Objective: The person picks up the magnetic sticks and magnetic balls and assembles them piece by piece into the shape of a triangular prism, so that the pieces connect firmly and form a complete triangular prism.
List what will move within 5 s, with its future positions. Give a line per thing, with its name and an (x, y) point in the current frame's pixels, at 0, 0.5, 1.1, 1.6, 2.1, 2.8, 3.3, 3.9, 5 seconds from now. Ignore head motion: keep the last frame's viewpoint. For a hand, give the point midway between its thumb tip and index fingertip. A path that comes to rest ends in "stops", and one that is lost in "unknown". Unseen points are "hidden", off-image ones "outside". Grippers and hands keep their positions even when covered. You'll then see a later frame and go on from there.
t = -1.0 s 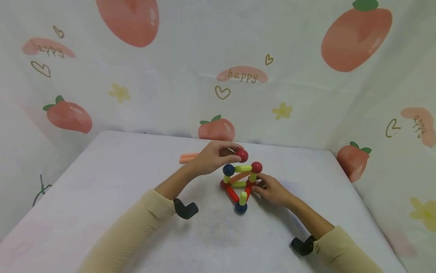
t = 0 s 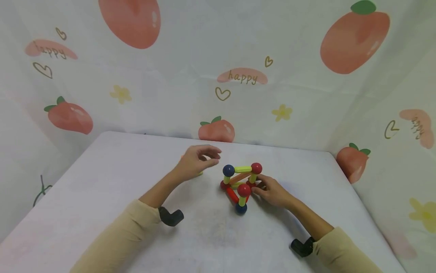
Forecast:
orange magnetic stick: (191, 161) (191, 161) (193, 160) (199, 163) (229, 191) (235, 191) stops
short yellow-green magnetic stick: (195, 174) (195, 174) (195, 174) (195, 174) (195, 174) (195, 174) (195, 174) (196, 174) (233, 185)
left hand: (217, 159) (180, 157) (181, 159) (188, 155) (219, 178) (231, 173) (225, 185) (193, 172) (224, 172)

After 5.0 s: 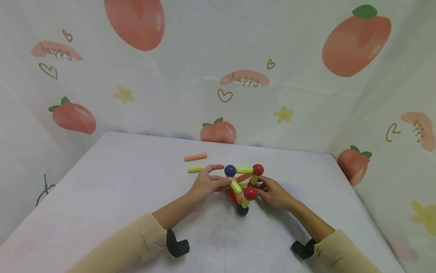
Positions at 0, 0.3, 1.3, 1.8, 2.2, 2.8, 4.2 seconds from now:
red magnetic ball: (250, 193) (250, 193) (249, 193) (236, 189) (233, 174) stops
magnetic stick-and-ball prism frame: (243, 186) (243, 186) (243, 186) (245, 184) (246, 176) stops
orange magnetic stick: (238, 195) (238, 195) (235, 191) (232, 182) (238, 173) hidden hidden
orange magnetic stick: (196, 157) (196, 157) (196, 157) (196, 157) (196, 157) (196, 156) (241, 190)
short yellow-green magnetic stick: (235, 186) (239, 183) (239, 180) (237, 175) (240, 164) stops
left hand: (226, 173) (228, 170) (226, 178) (230, 189) (225, 176) (184, 155) (227, 180)
right hand: (249, 187) (249, 187) (250, 188) (251, 197) (252, 193) stops

